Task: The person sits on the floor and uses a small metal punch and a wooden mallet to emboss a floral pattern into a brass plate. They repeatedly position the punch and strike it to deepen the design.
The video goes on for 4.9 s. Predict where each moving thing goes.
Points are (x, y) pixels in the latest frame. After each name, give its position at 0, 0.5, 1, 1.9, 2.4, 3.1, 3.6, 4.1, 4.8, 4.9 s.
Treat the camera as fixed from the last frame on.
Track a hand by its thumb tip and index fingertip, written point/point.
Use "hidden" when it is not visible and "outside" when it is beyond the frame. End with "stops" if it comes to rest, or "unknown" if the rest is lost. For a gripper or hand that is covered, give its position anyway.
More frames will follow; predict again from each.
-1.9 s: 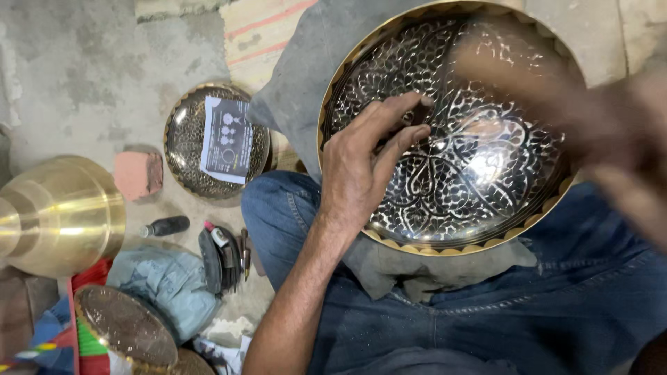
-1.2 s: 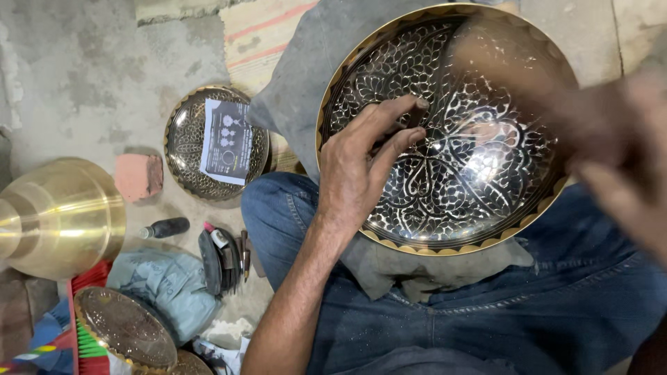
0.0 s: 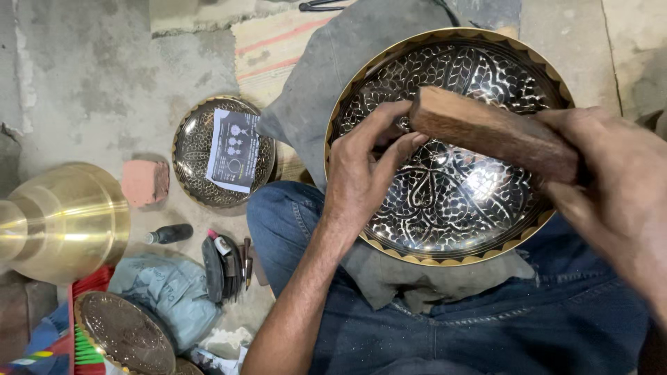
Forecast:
wooden block mallet: (497, 132) (513, 93) (504, 89) (529, 74) (515, 87) (520, 83) (500, 122) (497, 119) (507, 120) (611, 85)
right hand: (554, 180)/(549, 119) (546, 144)/(558, 107) (552, 150)/(552, 111) (550, 153)/(567, 99) (550, 153)/(559, 111) (557, 157)/(560, 127) (558, 173)/(565, 130) (553, 174)/(562, 130) (575, 164)/(567, 129) (566, 138)/(559, 103)

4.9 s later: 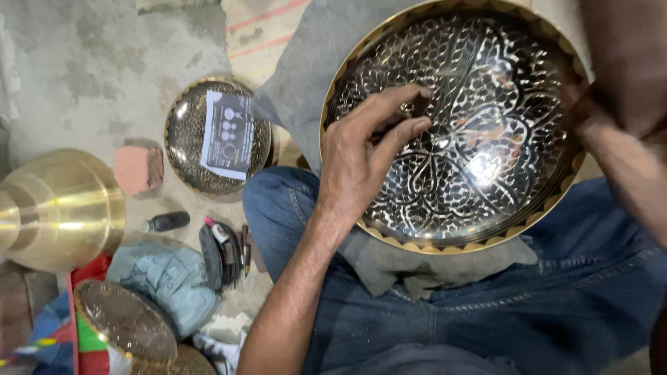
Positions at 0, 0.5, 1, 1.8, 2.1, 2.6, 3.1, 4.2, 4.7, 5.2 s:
engraved black and brass plate: (454, 125) (454, 125) (454, 125) (454, 125) (454, 125) (454, 125) (454, 125) (454, 125) (454, 125) (440, 130)
wooden block mallet: (623, 63) (511, 109) (544, 77) (521, 86) (499, 83) (518, 59) (505, 93) (513, 78) (503, 104) (576, 70)
right hand: (574, 120)/(567, 82) (565, 158)/(569, 100) (560, 157)/(572, 105) (569, 141)/(577, 92) (557, 130)/(558, 71) (558, 122)/(554, 78) (563, 135)/(562, 89) (555, 145)/(560, 94) (569, 157)/(572, 109) (552, 148)/(593, 96)

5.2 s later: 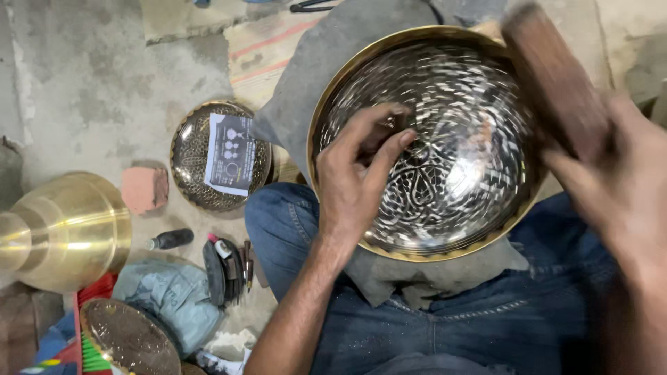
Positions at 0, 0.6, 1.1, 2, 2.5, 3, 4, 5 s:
wooden block mallet: (558, 83) (546, 130) (501, 151) (538, 128) (566, 121) (511, 156) (585, 128) (521, 131)
small metal punch: (402, 122) (414, 131) (416, 135) (416, 132) (419, 132) (420, 133) (376, 124) (414, 135)
left hand: (409, 141)/(401, 113) (412, 151)/(417, 122) (411, 154)/(416, 123) (414, 154)/(419, 122) (416, 155)/(421, 120) (418, 154)/(423, 119) (383, 141)/(384, 118) (415, 154)/(417, 123)
right hand: (541, 157)/(575, 108) (546, 182)/(570, 122) (546, 206)/(541, 140) (555, 196)/(570, 151) (573, 191)/(589, 166) (564, 207)/(577, 153) (562, 196)/(586, 176) (551, 186)/(562, 132)

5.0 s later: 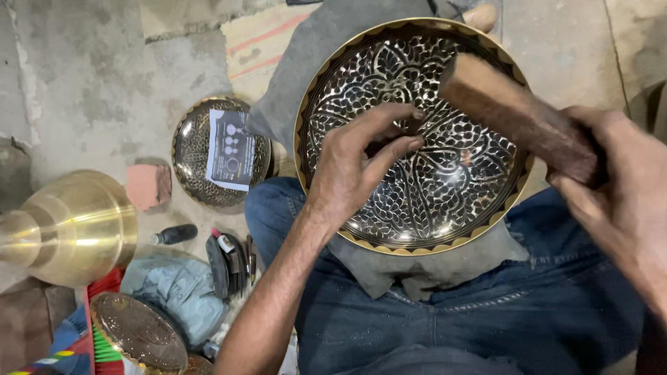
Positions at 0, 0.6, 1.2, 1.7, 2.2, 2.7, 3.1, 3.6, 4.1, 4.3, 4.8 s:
wooden block mallet: (523, 118) (500, 117) (504, 129) (520, 95) (512, 116) (526, 105) (508, 125) (513, 140) (524, 123) (523, 128) (506, 142)
right hand: (554, 174)/(565, 118) (555, 168)/(549, 113) (568, 165)/(565, 110) (559, 159)/(568, 114) (554, 162)/(555, 119) (564, 170)/(569, 123) (565, 175)/(573, 132) (575, 178)/(569, 125) (560, 181)/(573, 133) (563, 182)/(575, 138) (557, 195)/(570, 150)

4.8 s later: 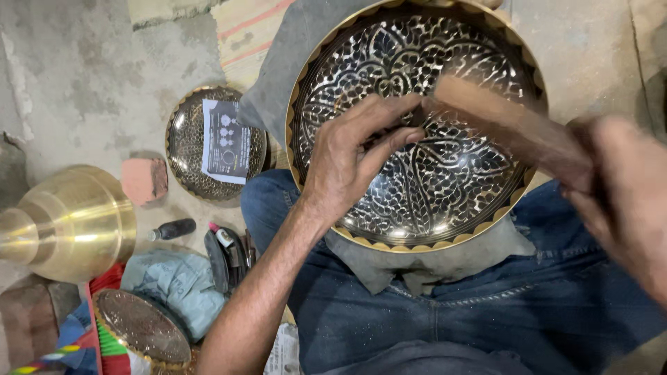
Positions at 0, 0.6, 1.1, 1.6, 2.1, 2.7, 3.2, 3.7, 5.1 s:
wooden block mallet: (513, 129) (509, 140) (543, 132) (530, 154) (550, 156) (643, 123) (632, 104) (656, 51) (580, 111)
small metal punch: (419, 116) (420, 119) (424, 121) (427, 122) (431, 131) (174, 122) (241, 116) (223, 127) (387, 148)
left hand: (415, 140)/(419, 103) (419, 142)/(425, 100) (419, 144)/(426, 103) (422, 147)/(434, 107) (419, 152)/(435, 119) (194, 119)/(171, 104) (260, 106)/(240, 92) (223, 106)/(200, 99) (392, 149)/(382, 124)
right hand: (566, 185)/(581, 138) (567, 191)/(585, 148) (560, 193)/(587, 153) (568, 212)/(588, 160) (574, 210)/(596, 163) (617, 136)/(603, 163) (593, 128)/(589, 136) (591, 93)/(590, 92) (536, 162)/(565, 139)

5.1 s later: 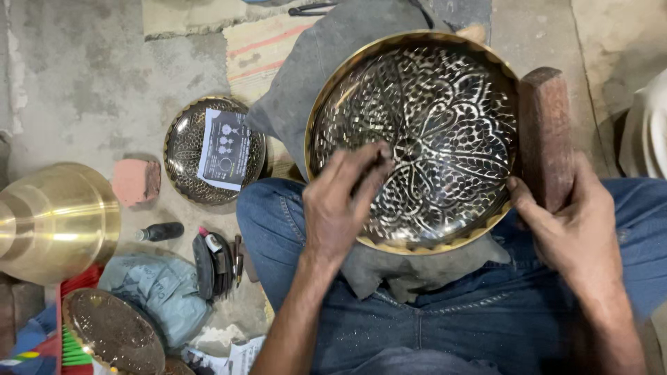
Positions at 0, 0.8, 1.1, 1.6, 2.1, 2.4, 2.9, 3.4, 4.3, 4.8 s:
wooden block mallet: (545, 141) (502, 155) (492, 155) (532, 125) (508, 165) (526, 142) (560, 114) (541, 124) (521, 145) (510, 158)
small metal punch: (379, 162) (422, 162) stops
left hand: (384, 164)/(376, 141) (423, 178)/(419, 154) (417, 176)/(415, 153) (426, 178)/(420, 153) (425, 178)/(420, 150) (425, 178)/(421, 152) (427, 178)/(421, 151) (428, 180)/(423, 152) (427, 177)/(423, 148) (423, 179)/(417, 151)
right hand: (510, 183)/(533, 165) (556, 201)/(549, 144) (542, 181)/(540, 140) (558, 183)/(561, 145) (562, 198)/(560, 159) (543, 186)/(556, 147) (560, 189)/(558, 160) (585, 193)/(577, 171) (576, 184)/(571, 141) (550, 187)/(544, 156)

